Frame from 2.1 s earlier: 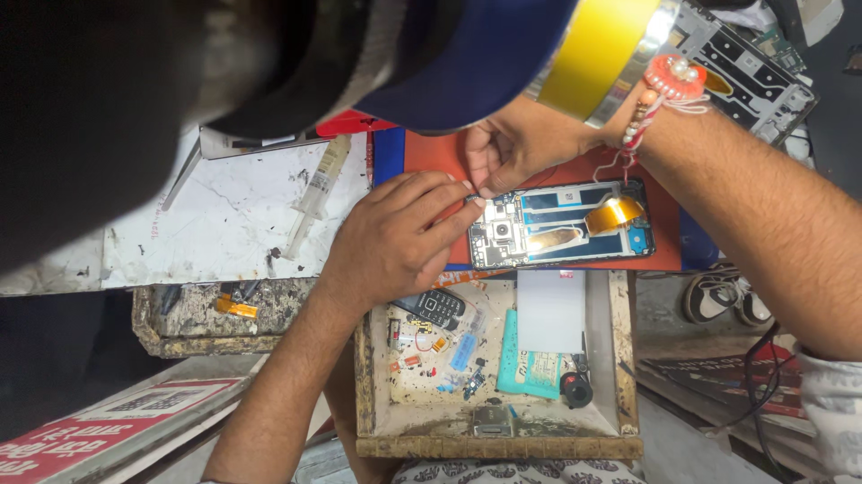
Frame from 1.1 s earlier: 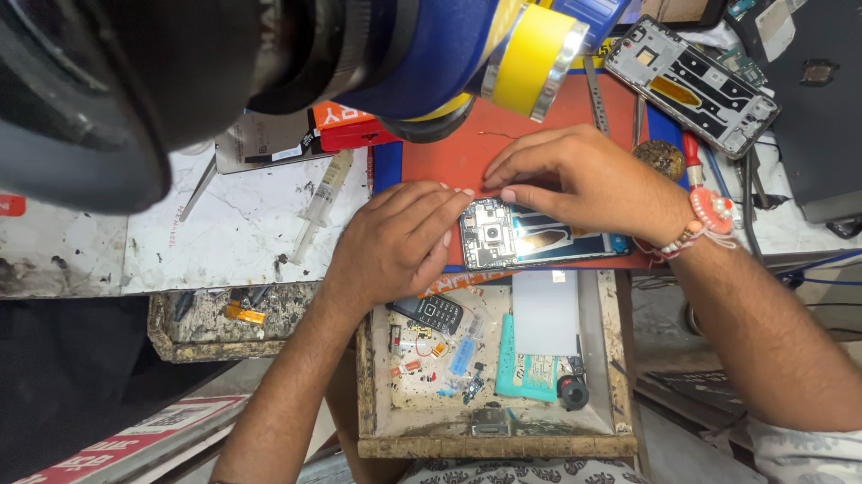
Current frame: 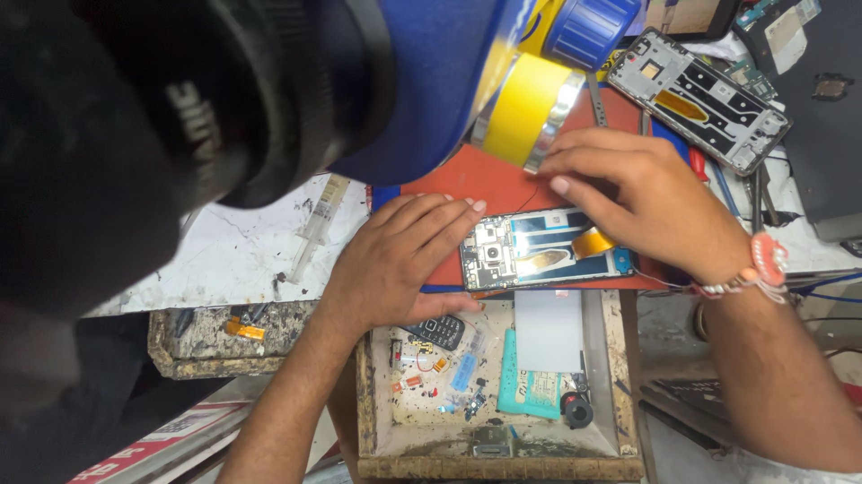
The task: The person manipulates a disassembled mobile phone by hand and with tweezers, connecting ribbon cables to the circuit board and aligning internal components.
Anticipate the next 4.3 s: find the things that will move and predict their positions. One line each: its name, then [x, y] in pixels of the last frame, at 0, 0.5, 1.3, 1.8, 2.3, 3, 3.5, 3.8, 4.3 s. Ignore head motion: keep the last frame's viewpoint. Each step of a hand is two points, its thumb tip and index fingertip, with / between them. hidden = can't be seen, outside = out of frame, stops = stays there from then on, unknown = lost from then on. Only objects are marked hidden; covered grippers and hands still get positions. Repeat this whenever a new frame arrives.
left hand: [477, 312]/[477, 207] [470, 293]/[479, 201] stops
right hand: [560, 186]/[545, 168] [539, 224]/[522, 204] [524, 225]/[529, 206] [556, 217]/[521, 205] [561, 219]/[521, 210] [553, 221]/[535, 207] [524, 217]/[543, 203] [525, 221]/[525, 207] [518, 208]/[514, 194]

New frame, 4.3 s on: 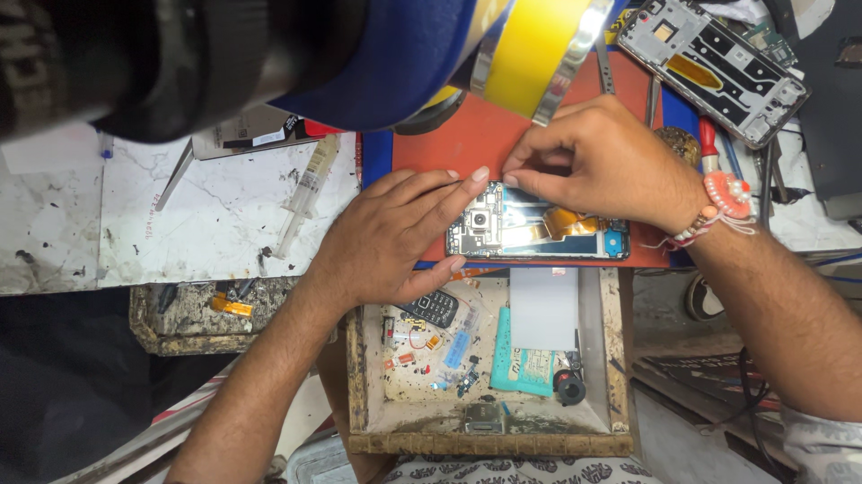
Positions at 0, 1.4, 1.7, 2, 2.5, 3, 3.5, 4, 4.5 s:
left hand: [459, 265]/[478, 172] [459, 267]/[479, 176] [461, 265]/[479, 177] [459, 268]/[482, 177] [461, 264]/[469, 169] [456, 264]/[471, 176] [460, 264]/[467, 186] stops
right hand: [513, 183]/[510, 168] [566, 222]/[498, 181] [561, 218]/[495, 179] [554, 196]/[496, 183] [556, 194]/[530, 182] [560, 194]/[538, 185] [563, 193]/[539, 186] [573, 200]/[539, 187] [570, 197]/[543, 188]

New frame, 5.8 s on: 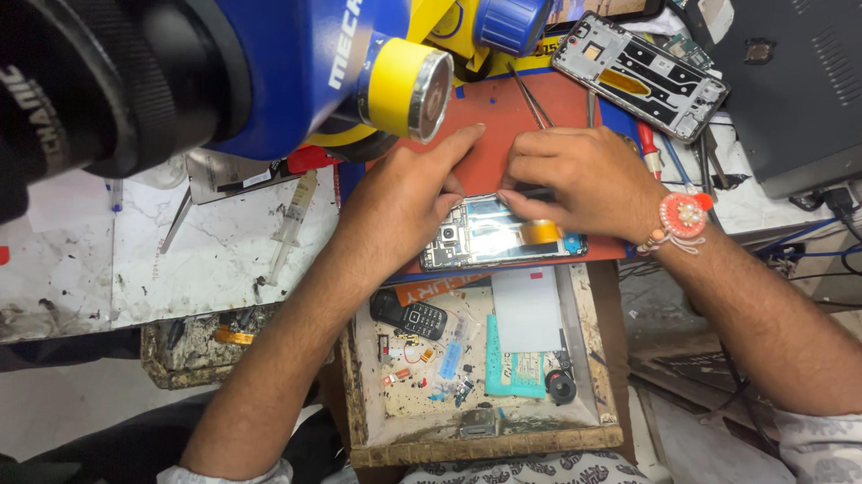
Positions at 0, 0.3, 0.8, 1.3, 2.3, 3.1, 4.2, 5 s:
left hand: [463, 201]/[479, 130] [462, 202]/[476, 131] [454, 202]/[471, 135] [454, 199]/[469, 131] [460, 201]/[464, 136] [462, 199]/[467, 151] [456, 195]/[459, 193] [458, 200]/[469, 194]
right hand: [505, 201]/[522, 187] [515, 215]/[525, 197] [484, 223]/[484, 195] [481, 213]/[475, 187] [475, 207]/[488, 196] [490, 211]/[499, 204] [513, 201]/[521, 195] [514, 197]/[529, 194]

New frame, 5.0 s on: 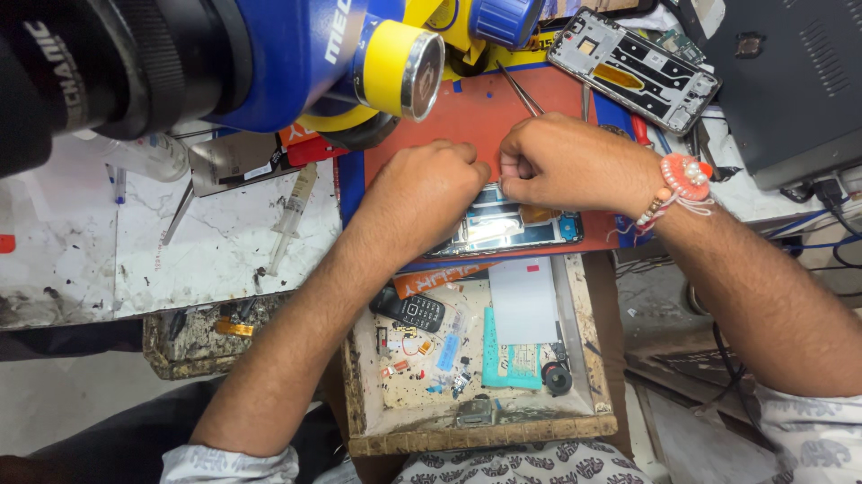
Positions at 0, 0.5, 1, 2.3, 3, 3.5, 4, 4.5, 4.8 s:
opened smartphone with orange ribbon cable: [501, 221] [499, 222] [494, 216] [478, 228] [473, 230] stops
left hand: [457, 191]/[468, 185] [461, 195]/[468, 186] [475, 189]/[467, 183] [512, 184]/[510, 171] [509, 185]/[508, 174] [513, 182]/[508, 174] [508, 185]/[512, 175] [486, 200]/[503, 211] [504, 216]/[492, 227]
right hand: [511, 187]/[527, 184] [517, 184]/[532, 180] [565, 177]/[574, 172] [540, 195]/[543, 179] [535, 219]/[531, 199] [532, 222]/[532, 205] [533, 220]/[540, 207] [532, 221]/[536, 208] [529, 222]/[533, 209]

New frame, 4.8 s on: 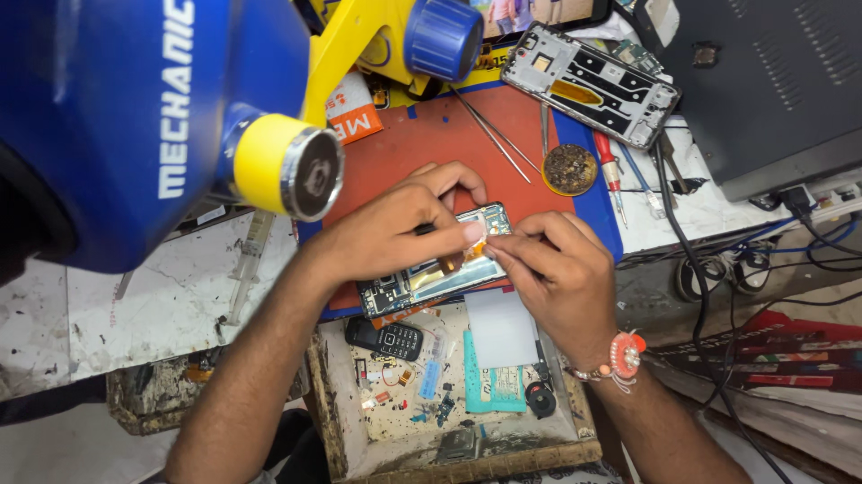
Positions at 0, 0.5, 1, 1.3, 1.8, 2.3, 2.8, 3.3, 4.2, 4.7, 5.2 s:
left hand: [466, 248]/[455, 259] [473, 261]/[484, 217] [468, 252]/[472, 214] [465, 254]/[474, 215] [446, 264]/[448, 243] [473, 293]/[472, 219] [477, 282]/[487, 224] [467, 278]/[482, 224] [464, 278]/[482, 227] [488, 286]/[469, 256] [478, 258]/[489, 235]
right hand: [494, 250]/[496, 238] [494, 248]/[500, 233] [495, 249]/[502, 233] [494, 252]/[501, 237] [501, 254]/[506, 237] [509, 241]/[512, 228] [505, 221]/[510, 214] [513, 241]/[513, 218] [504, 231]/[509, 221] [503, 231]/[508, 220] [510, 235]/[509, 220]

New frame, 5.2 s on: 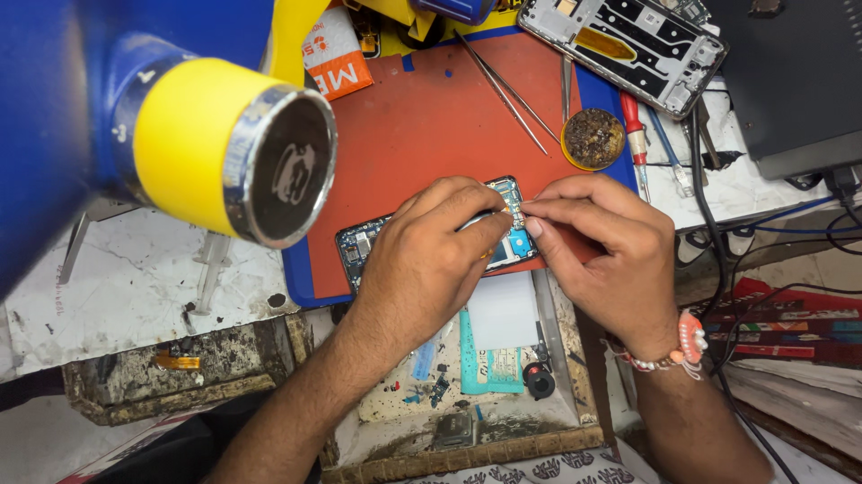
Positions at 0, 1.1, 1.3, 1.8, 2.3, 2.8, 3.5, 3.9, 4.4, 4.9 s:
long metal tweezers: [505, 90] [510, 88] [504, 96] [670, 235] [588, 294] [575, 299] [577, 292] [604, 285] [588, 287] [593, 287]
right hand: [529, 220]/[530, 202] [519, 115]/[554, 92] [511, 107]/[539, 100] [615, 221]/[627, 191] [560, 265]/[556, 244] [546, 268]/[537, 244] [551, 264]/[546, 249] [555, 247]/[563, 240] [565, 260]/[549, 243] [563, 262]/[550, 244]

